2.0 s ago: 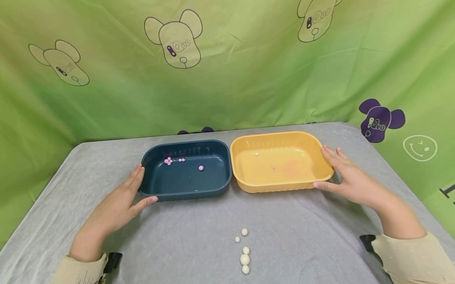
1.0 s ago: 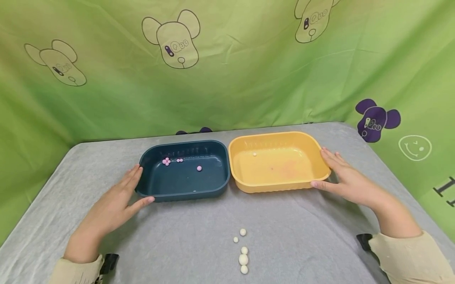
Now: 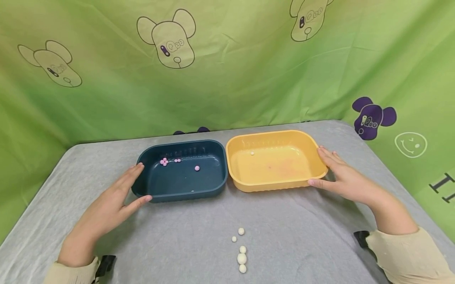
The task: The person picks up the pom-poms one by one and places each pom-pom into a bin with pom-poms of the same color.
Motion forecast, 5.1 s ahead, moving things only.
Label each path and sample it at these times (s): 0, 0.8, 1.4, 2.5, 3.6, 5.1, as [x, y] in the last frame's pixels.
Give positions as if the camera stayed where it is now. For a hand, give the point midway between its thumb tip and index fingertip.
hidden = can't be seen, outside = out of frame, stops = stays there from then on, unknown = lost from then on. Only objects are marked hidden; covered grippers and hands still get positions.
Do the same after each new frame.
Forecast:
left hand: [160, 180] [170, 183] [176, 186] [202, 206] [230, 234] [245, 244]

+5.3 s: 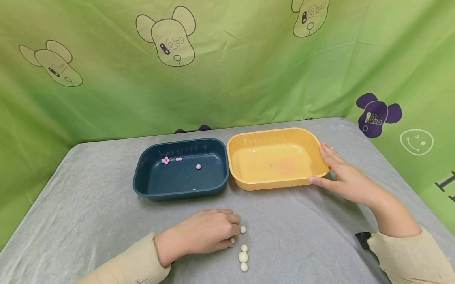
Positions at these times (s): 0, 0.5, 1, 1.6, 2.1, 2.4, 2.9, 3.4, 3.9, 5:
small white pom-pom: [232, 240] [231, 240] [231, 240] [224, 230] [225, 218] [227, 211] [233, 201] [237, 193] [245, 182] [249, 167]
left hand: [245, 244] [242, 244] [241, 241] [238, 231] [237, 220] [239, 213] [246, 204] [250, 193] [258, 184] [262, 169]

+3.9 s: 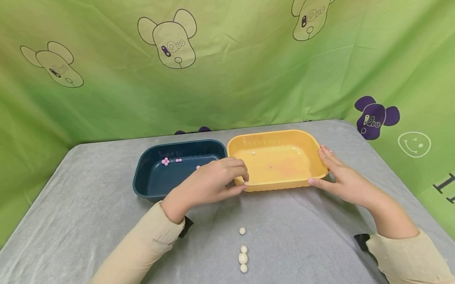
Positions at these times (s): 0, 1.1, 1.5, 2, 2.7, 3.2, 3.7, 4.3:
small white pom-pom: [245, 183] [249, 168] [249, 161] [250, 152] stops
left hand: [257, 185] [262, 171] [261, 171] [257, 170] [254, 179] [255, 187] [255, 195] [257, 208]

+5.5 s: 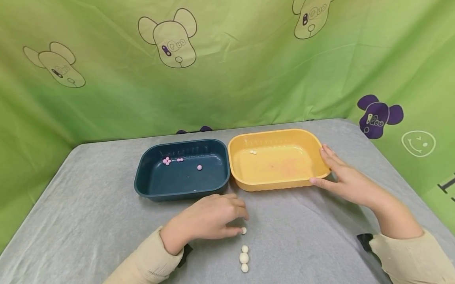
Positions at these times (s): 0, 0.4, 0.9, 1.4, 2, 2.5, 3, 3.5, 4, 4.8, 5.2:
medium white pom-pom: [244, 230] [244, 230] [243, 231] [239, 234] [236, 237] [235, 235] [234, 233] [234, 227] [235, 215] [243, 191] [245, 180]
left hand: [257, 226] [254, 230] [254, 237] [249, 236] [245, 238] [244, 237] [244, 234] [244, 227] [245, 215] [255, 192] [256, 181]

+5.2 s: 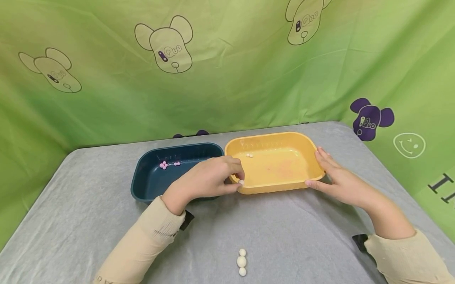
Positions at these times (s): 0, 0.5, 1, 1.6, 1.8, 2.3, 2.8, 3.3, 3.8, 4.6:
medium white pom-pom: [241, 182] [244, 171] [240, 173] [236, 175] stops
left hand: [253, 184] [255, 173] [254, 165] [248, 170] [247, 173] [244, 180] [246, 188] [251, 199] [255, 210] [251, 231]

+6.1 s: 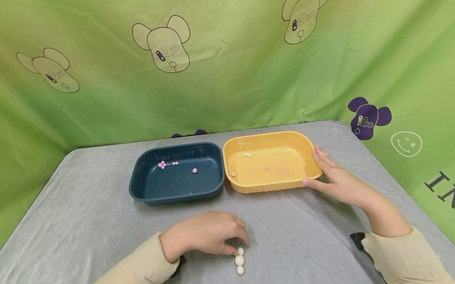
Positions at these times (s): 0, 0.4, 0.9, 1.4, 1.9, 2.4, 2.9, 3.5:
medium white pom-pom: [240, 251] [240, 251] [239, 251] [237, 247] [236, 245] [233, 240] [231, 231] [235, 221]
left hand: [254, 251] [253, 254] [249, 253] [248, 249] [246, 246] [244, 241] [241, 232] [246, 220]

